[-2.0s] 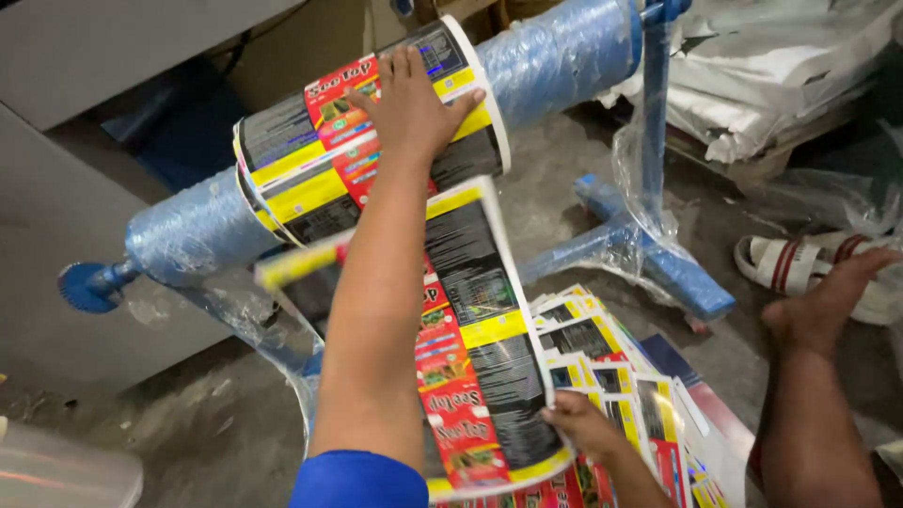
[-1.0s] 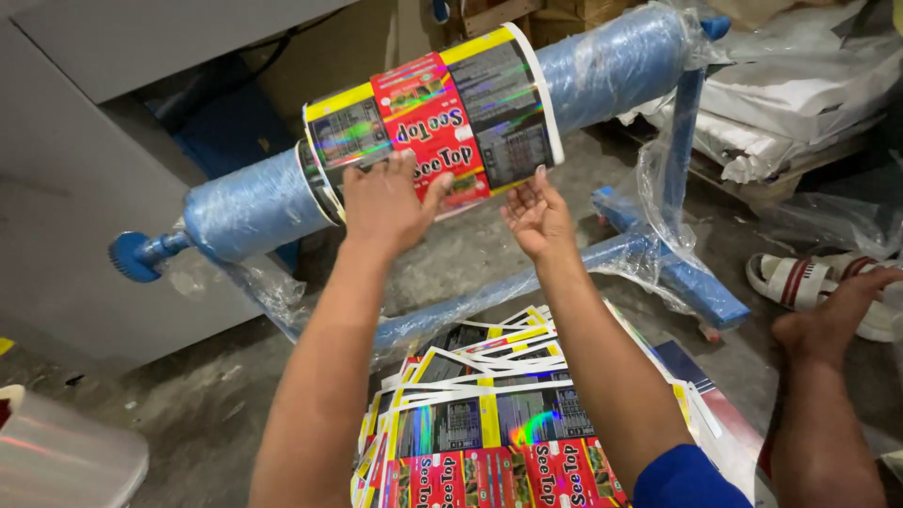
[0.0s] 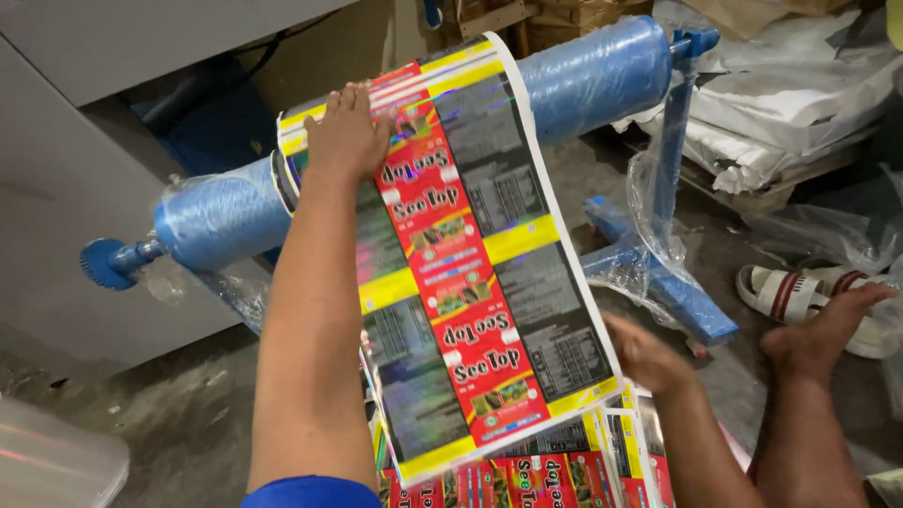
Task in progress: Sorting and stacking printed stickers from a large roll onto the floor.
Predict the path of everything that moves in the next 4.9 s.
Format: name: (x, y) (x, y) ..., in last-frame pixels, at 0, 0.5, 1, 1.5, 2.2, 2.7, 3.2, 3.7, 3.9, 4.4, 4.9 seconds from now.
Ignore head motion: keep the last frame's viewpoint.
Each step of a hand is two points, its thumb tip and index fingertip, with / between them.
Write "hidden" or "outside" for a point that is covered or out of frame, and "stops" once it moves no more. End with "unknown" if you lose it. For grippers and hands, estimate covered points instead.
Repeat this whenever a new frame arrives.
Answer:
sticker roll on blue roller: (402, 134) (408, 128) (409, 133) (409, 139) (419, 142) (415, 142) (415, 144) (415, 134) stops
printed SeeTop sticker sheet: (454, 271) (473, 315) (486, 312) (466, 314) (484, 488) stops
printed SeeTop sticker sheet: hidden hidden hidden hidden (420, 116) (432, 136) (442, 205) (468, 290) (473, 304) (478, 323) (473, 311)
left hand: (393, 115)/(360, 82) (397, 105)/(372, 83) (523, 106)/(462, 49) (526, 111)/(461, 51) (405, 104)/(370, 97) (431, 153)/(393, 133) (397, 146)/(356, 107) (394, 126)/(355, 92) (394, 124)/(357, 91) (454, 107)/(413, 67) (532, 119)/(452, 57)
right hand: (616, 349)/(584, 317) (633, 343)/(621, 328) (584, 356)/(572, 351) (543, 368)/(545, 370) (509, 259)/(505, 243) (526, 168)/(517, 164) (537, 291)/(539, 285) (573, 320)/(557, 304) (585, 345)/(575, 335) (601, 374)/(585, 363) (578, 359)/(568, 356)

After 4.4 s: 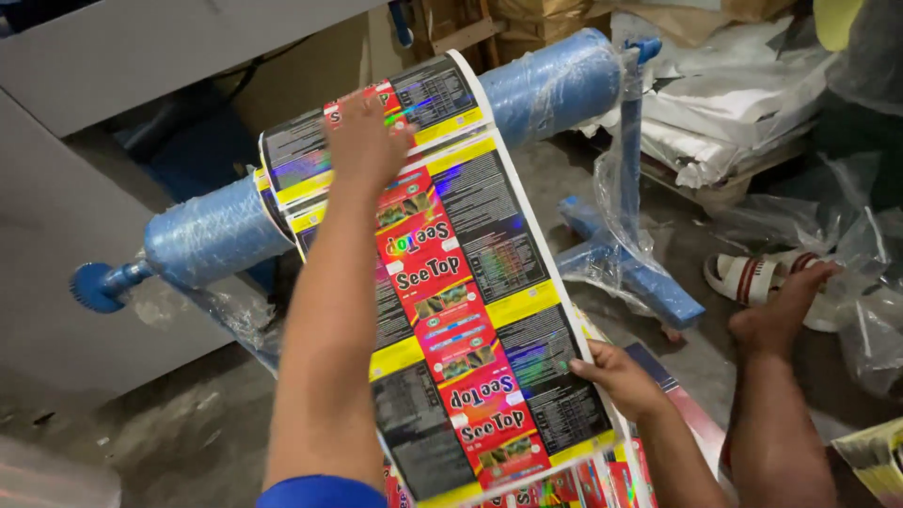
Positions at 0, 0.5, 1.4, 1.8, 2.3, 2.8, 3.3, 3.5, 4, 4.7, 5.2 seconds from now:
sticker roll on blue roller: (378, 152) (376, 152) (375, 151) (376, 146) (391, 162) (376, 142) (400, 153) (404, 156) (401, 133) (401, 152) (406, 150)
printed SeeTop sticker sheet: (454, 329) (450, 319) (472, 465) (472, 465) (472, 465) (472, 465) (472, 465) (472, 465) (472, 465) hidden hidden
printed SeeTop sticker sheet: hidden hidden (371, 125) (357, 136) (343, 182) (343, 182) (410, 232) (426, 274) (434, 290) (485, 457) (480, 494)
left hand: (412, 128)/(371, 94) (485, 133)/(406, 82) (357, 135)/(309, 116) (367, 168)/(344, 147) (379, 197)/(357, 156) (377, 202)/(364, 170) (395, 207)/(354, 168) (384, 197)/(338, 161) (342, 153)/(317, 139) (367, 158)/(316, 116) (350, 185)/(340, 166)
right hand: (572, 367)/(557, 358) (553, 356)/(544, 354) (480, 266)/(477, 255) (497, 166)/(486, 176) (524, 176)/(519, 168) (550, 204)/(552, 206) (627, 307)/(620, 301) (638, 281)/(606, 277) (647, 322)/(625, 301) (589, 418)/(579, 400) (517, 289)/(515, 273)

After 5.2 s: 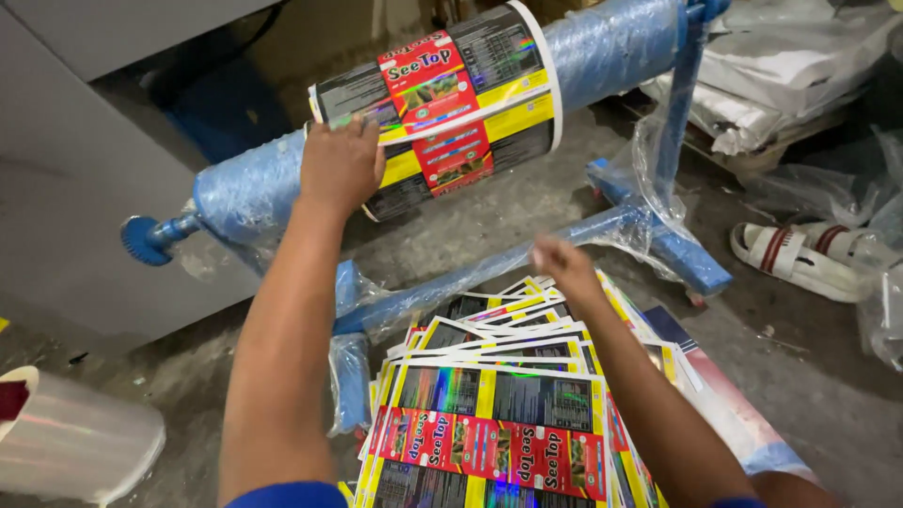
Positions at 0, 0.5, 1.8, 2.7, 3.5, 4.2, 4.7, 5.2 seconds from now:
sticker roll on blue roller: (437, 116) (440, 112) (430, 98) (428, 118) (432, 117) (442, 120) (426, 107) (426, 110)
printed SeeTop sticker sheet: (430, 78) (464, 116) (502, 245) (510, 316) (485, 272) (513, 436) stops
printed SeeTop sticker sheet: hidden hidden hidden hidden hidden (451, 85) (442, 136) (487, 258)
left hand: (380, 150)/(370, 130) (442, 230)/(414, 188) (378, 87)/(363, 87) (512, 89)/(461, 28) (543, 108)/(476, 38) (414, 86)/(370, 63) (406, 110)/(370, 80) (386, 100)/(354, 74)
right hand: (538, 259)/(537, 243) (542, 160)/(543, 158) (671, 246)/(654, 234) (624, 346)/(610, 343) (553, 327)/(544, 323) (537, 282)/(536, 276) (537, 197)/(534, 194) (615, 267)/(584, 260)

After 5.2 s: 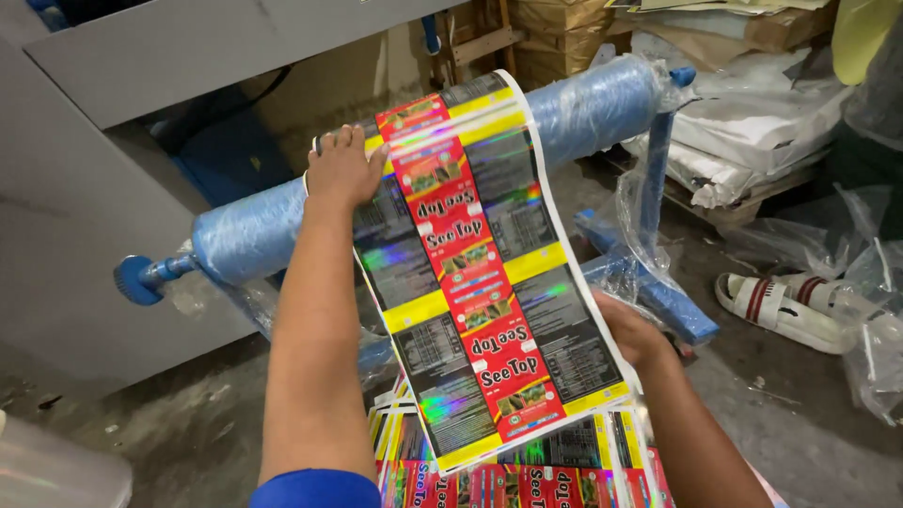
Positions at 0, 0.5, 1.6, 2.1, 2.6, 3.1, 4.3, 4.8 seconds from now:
printed SeeTop sticker sheet: (477, 289) (486, 300) (481, 300) (507, 447) (501, 473) stops
printed SeeTop sticker sheet: hidden hidden hidden hidden (439, 142) (451, 208) (501, 317) (500, 301)
left hand: (384, 149)/(356, 126) (380, 143)/(361, 129) (526, 140)/(473, 93) (492, 124)/(457, 99) (444, 152)/(409, 128) (392, 144)/(363, 118) (452, 130)/(413, 105) (530, 126)/(482, 81)
right hand: (597, 304)/(568, 298) (639, 317)/(626, 306) (550, 355)/(542, 354) (582, 432)/(575, 415) (540, 181)/(517, 181) (560, 284)/(556, 284) (600, 337)/(587, 326) (576, 328)/(566, 321)

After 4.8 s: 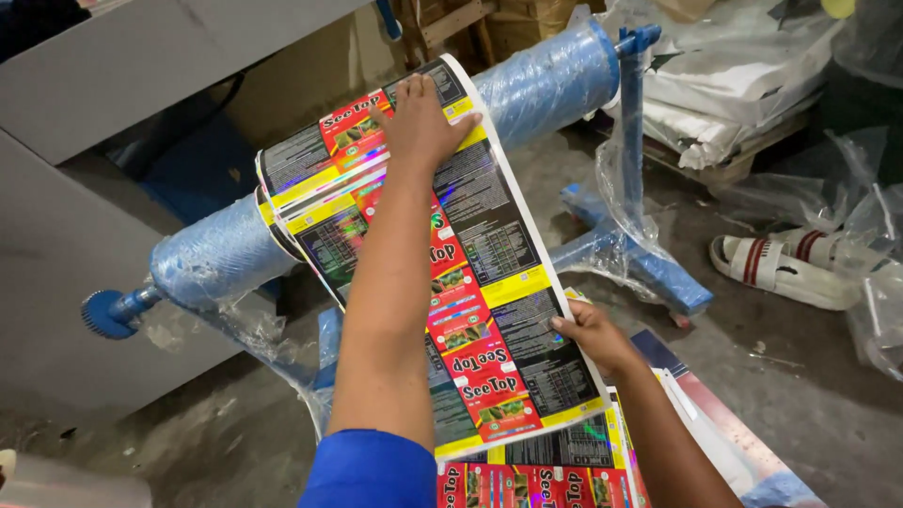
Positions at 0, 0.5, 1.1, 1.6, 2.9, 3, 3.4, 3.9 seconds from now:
printed SeeTop sticker sheet: (459, 310) (494, 417) (467, 483) (467, 483) (467, 483) (467, 483) (467, 483) hidden
printed SeeTop sticker sheet: hidden hidden (372, 145) (385, 194) (451, 326) (463, 334) (480, 329) (480, 475)
left hand: (477, 119)/(422, 76) (438, 93)/(420, 108) (346, 146)/(326, 169) (351, 168)/(323, 138) (351, 158)/(321, 145) (352, 160)/(318, 130) (351, 153)/(314, 123) (331, 154)/(303, 131)
right hand: (553, 322)/(543, 316) (586, 400)/(578, 390) (483, 185)/(467, 181) (484, 233)/(480, 241) (603, 331)/(586, 311) (590, 363)/(575, 343) (589, 395)/(581, 392) (518, 275)/(510, 268)

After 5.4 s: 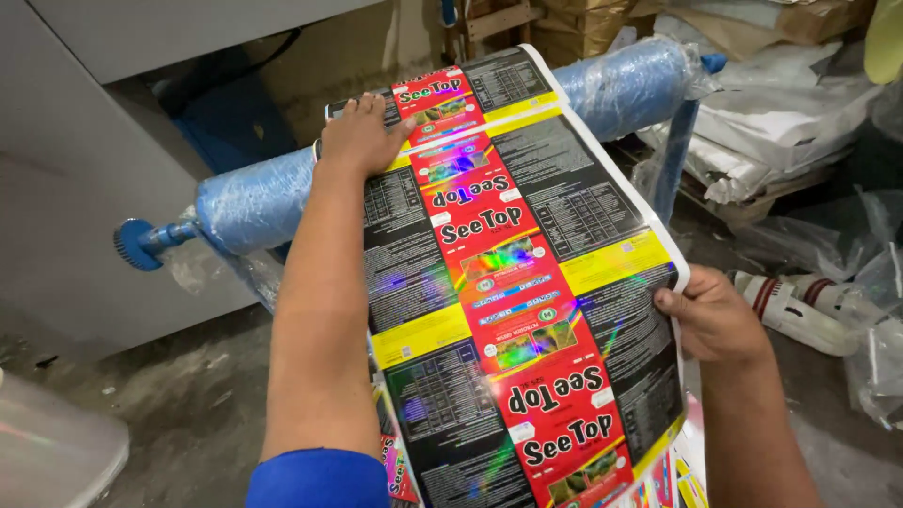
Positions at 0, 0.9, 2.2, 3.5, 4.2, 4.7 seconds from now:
printed SeeTop sticker sheet: (515, 303) (475, 451) (475, 451) hidden hidden hidden
printed SeeTop sticker sheet: hidden (449, 100) (479, 284) (479, 452) stops
printed SeeTop sticker sheet: hidden hidden hidden (451, 124) (476, 205) (487, 285)
left hand: (413, 123)/(376, 92) (404, 119)/(387, 109) (401, 125)/(370, 90) (406, 132)/(385, 134) (395, 123)/(370, 95) (397, 116)/(369, 88)
right hand: (660, 297)/(645, 287) (553, 316)/(550, 307) (563, 309)/(559, 307) (562, 245)/(536, 234) (572, 319)/(566, 311) (575, 300)/(567, 296)

